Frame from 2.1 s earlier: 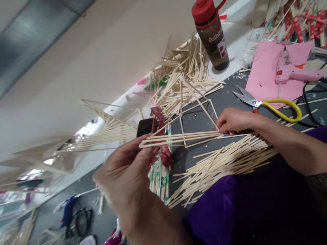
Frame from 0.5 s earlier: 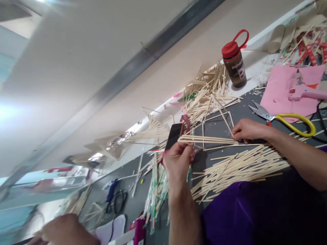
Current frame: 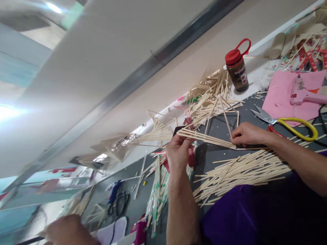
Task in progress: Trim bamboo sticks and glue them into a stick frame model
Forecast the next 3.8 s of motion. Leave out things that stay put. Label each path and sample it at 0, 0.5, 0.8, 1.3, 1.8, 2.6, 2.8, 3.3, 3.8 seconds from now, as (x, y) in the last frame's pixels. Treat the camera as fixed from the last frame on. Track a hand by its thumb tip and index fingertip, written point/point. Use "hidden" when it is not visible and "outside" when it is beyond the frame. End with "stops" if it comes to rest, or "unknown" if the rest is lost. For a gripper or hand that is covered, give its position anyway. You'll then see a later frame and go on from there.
bamboo stick frame model: (212, 127) (214, 123) (215, 123) (213, 124) (213, 126) (219, 126) (219, 125) (222, 126) (220, 130)
left hand: (192, 135)/(191, 135) (189, 125)/(187, 121) (185, 120)/(185, 118) (195, 124)/(189, 119) (183, 132)/(168, 127) (211, 134)/(209, 129) (212, 133)/(209, 127) (216, 133)/(215, 129) (214, 135)/(213, 131)
right hand: (236, 143)/(237, 147) (232, 142)/(233, 146) (232, 142)/(233, 147) (233, 143)/(232, 146) (236, 133)/(235, 136) (236, 125)/(241, 126) (243, 116)/(249, 120) (244, 113)/(232, 104) (242, 116)/(231, 111)

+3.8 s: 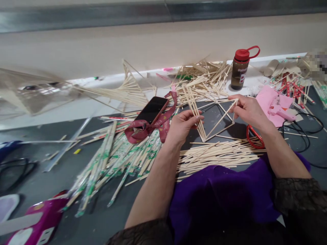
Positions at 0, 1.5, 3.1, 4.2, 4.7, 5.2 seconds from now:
bamboo stick frame model: (209, 114) (208, 114) (210, 113) (206, 108) (207, 110) (181, 103)
left hand: (204, 116)/(201, 114) (188, 108)/(186, 105) (200, 117)/(200, 112) (214, 117)/(207, 109) (217, 118)/(210, 114) (199, 109)/(188, 100)
right hand: (233, 108)/(225, 101) (225, 77)/(222, 80) (252, 42)/(258, 74) (221, 128)/(223, 126) (223, 124)/(225, 125) (212, 113)/(213, 118)

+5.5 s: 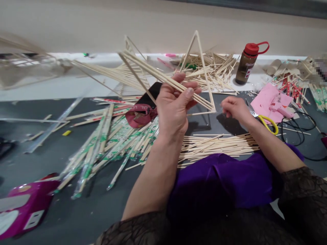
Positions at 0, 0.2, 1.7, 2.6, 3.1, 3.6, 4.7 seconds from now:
bamboo stick frame model: (174, 80) (158, 75) (205, 98) (210, 104) (209, 107) stops
left hand: (197, 87)/(184, 77) (185, 82)/(166, 71) (217, 105)/(210, 97) (223, 112)/(215, 106) (216, 122)/(209, 116) unknown
right hand: (221, 105)/(218, 110) (212, 122)/(210, 123) (259, 83)/(255, 83) (233, 90)/(232, 94) (233, 93)/(231, 97) (233, 103)/(232, 106) (230, 121)/(230, 123)

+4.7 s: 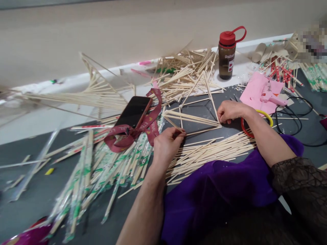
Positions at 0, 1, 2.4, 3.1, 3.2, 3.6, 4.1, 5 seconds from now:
single bamboo stick: hidden hidden hidden hidden hidden (190, 146) (167, 110) (171, 105)
left hand: (183, 133)/(184, 133) (166, 114)/(165, 107) (167, 117)/(163, 109) (136, 117)/(119, 101) (128, 118)/(113, 104) (118, 119)/(112, 112) (93, 139)/(101, 117) (158, 99)/(142, 87)
right hand: (222, 122)/(221, 124) (218, 127)/(219, 127) (221, 123)/(221, 123) (212, 141)/(211, 140) (213, 141)/(212, 141) (215, 140)/(214, 146) (214, 123)/(215, 125) (206, 114)/(204, 119)

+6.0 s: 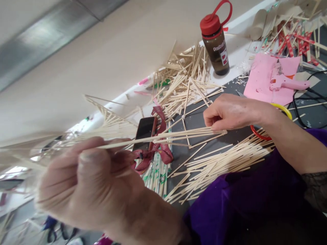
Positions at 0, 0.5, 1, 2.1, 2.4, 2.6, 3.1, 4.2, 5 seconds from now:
single bamboo stick: (161, 138) (162, 135) (154, 141) (176, 97) (166, 105) (155, 115) (143, 128) (45, 157) (77, 172)
left hand: (108, 148)/(98, 144) (131, 136)/(120, 130) (160, 142)/(161, 146) (191, 153)/(197, 155) (191, 144)/(198, 143) (197, 143)/(203, 147) (192, 143)/(199, 146) (178, 163)/(169, 155) (117, 178)/(121, 173)
right hand: (217, 126)/(216, 132) (203, 129)/(202, 136) (195, 139)/(197, 145) (192, 126)/(198, 123) (190, 143)/(196, 138) (182, 149)/(188, 145) (188, 142)/(189, 146) (189, 148)/(196, 148) (199, 150)/(201, 157)

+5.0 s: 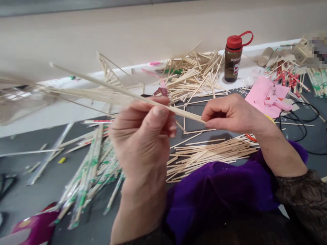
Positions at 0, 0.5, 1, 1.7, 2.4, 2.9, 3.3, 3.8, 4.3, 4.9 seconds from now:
single bamboo stick: (138, 96) (165, 106) (193, 103) (191, 111) (191, 112) (190, 114) (190, 114) (195, 113) stops
left hand: (175, 103)/(165, 108) (154, 98)/(156, 103) (162, 121)/(153, 101) (168, 118)/(160, 100) (166, 117)/(159, 101) (171, 116)/(164, 101) (171, 116)/(164, 101) (177, 115)/(165, 100) (177, 114)/(166, 99) (173, 114)/(166, 99)
right hand: (207, 124)/(208, 129) (206, 118)/(206, 125) (212, 110)/(214, 114) (216, 121)/(211, 125) (216, 119)/(213, 126) (212, 119)/(208, 125) (211, 118)/(208, 124) (221, 103)/(219, 109) (226, 119)/(223, 123) (222, 121)/(222, 125)

